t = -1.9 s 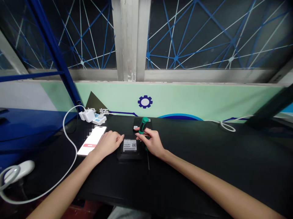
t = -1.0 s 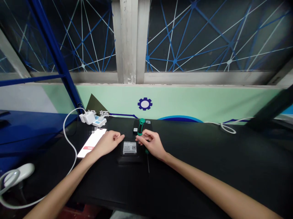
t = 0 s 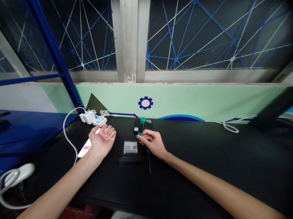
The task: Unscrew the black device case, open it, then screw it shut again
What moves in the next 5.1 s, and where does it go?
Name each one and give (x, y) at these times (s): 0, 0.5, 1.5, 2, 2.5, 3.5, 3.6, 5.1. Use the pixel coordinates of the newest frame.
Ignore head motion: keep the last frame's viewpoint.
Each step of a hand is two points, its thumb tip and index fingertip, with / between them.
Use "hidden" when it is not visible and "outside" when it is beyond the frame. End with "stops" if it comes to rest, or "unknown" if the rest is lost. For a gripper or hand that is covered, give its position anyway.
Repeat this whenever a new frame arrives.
left hand: (104, 123)/(102, 129) (115, 142)/(113, 139) (121, 129)/(115, 136) (123, 138)/(123, 140) stops

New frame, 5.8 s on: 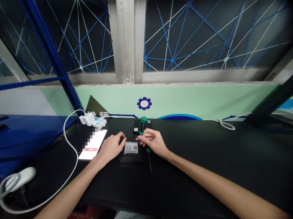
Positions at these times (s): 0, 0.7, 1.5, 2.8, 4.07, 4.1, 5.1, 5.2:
green and black screwdriver: (142, 130) (143, 129) (143, 128) (151, 127) (146, 138) (146, 138) (158, 131) (160, 132)
left hand: (125, 139)/(125, 140) (125, 138)/(124, 140) (117, 138)/(120, 134) (121, 140)/(123, 141) (123, 141)/(129, 136) (123, 141)/(129, 136) (132, 144)/(128, 140) (131, 145)/(129, 140)
right hand: (137, 138)/(143, 138) (138, 138)/(139, 139) (139, 135)/(141, 136) (143, 129)/(142, 132) (139, 135)/(138, 140) (139, 136)/(137, 140) (159, 122)/(158, 130) (159, 122)/(160, 131)

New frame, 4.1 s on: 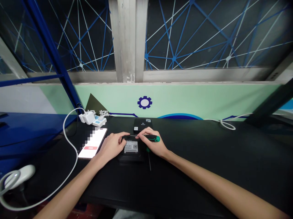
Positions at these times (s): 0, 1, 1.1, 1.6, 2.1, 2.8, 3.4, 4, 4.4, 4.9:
green and black screwdriver: (146, 137) (158, 130) (161, 131) (159, 135) (154, 145) (152, 149) (153, 149) (150, 136) (150, 128) (152, 127)
left hand: (123, 140)/(129, 135) (132, 143)/(128, 139) (131, 143)/(129, 139) (131, 142)/(127, 142) (129, 142)/(129, 140) stops
right hand: (139, 135)/(137, 139) (159, 121)/(159, 129) (159, 121)/(161, 130) (150, 125)/(156, 130) (149, 129)/(149, 133) (146, 136)/(146, 137) (144, 135)/(144, 136) (151, 122)/(151, 120) (157, 118)/(159, 120) (158, 117)/(163, 119)

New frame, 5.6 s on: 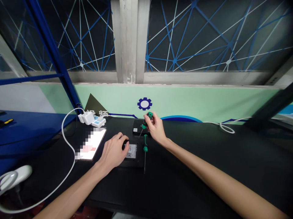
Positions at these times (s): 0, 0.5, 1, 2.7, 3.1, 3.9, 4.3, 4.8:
right hand: (145, 116)/(147, 120) (138, 113)/(141, 117) (136, 107)/(142, 116) (141, 112)/(144, 120) (141, 112)/(144, 119) (141, 113)/(145, 119) (143, 111)/(148, 119) (144, 108)/(148, 117)

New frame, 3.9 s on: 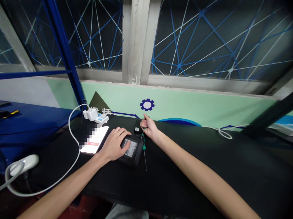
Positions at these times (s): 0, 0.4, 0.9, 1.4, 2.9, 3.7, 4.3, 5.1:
green and black screwdriver: (145, 128) (146, 128) (147, 127) (147, 124) (149, 145) (148, 154) stops
black case cover with white label: (130, 149) (130, 149) (130, 149) (130, 148) (131, 147) (131, 147) (131, 148) (136, 138)
left hand: (129, 140)/(132, 136) (129, 140)/(132, 136) (128, 140)/(131, 137) (128, 140)/(129, 138) (126, 137)/(126, 137) (126, 137)/(126, 137) (121, 136)/(123, 137) (119, 135)/(120, 138)
right hand: (143, 113)/(147, 119) (146, 111)/(149, 120) (147, 109)/(150, 118) (153, 106)/(151, 114) (145, 135)/(148, 135) (146, 138)/(149, 138) (134, 164)/(131, 142) (139, 150)/(145, 139)

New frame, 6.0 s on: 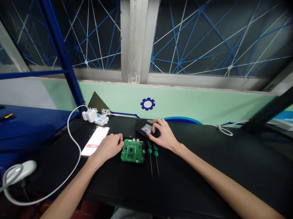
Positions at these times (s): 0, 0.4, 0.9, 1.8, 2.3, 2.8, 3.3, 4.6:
green circuit board: (133, 151) (132, 151) (132, 151) (132, 146) (140, 140) (144, 135) (143, 137) (133, 147)
right hand: (147, 134)/(154, 134) (144, 147)/(142, 146) (141, 149)/(141, 145) (141, 146)/(140, 145) (142, 140)/(143, 141) (145, 136)/(145, 137) (144, 138)/(145, 139) (141, 146)/(141, 146)

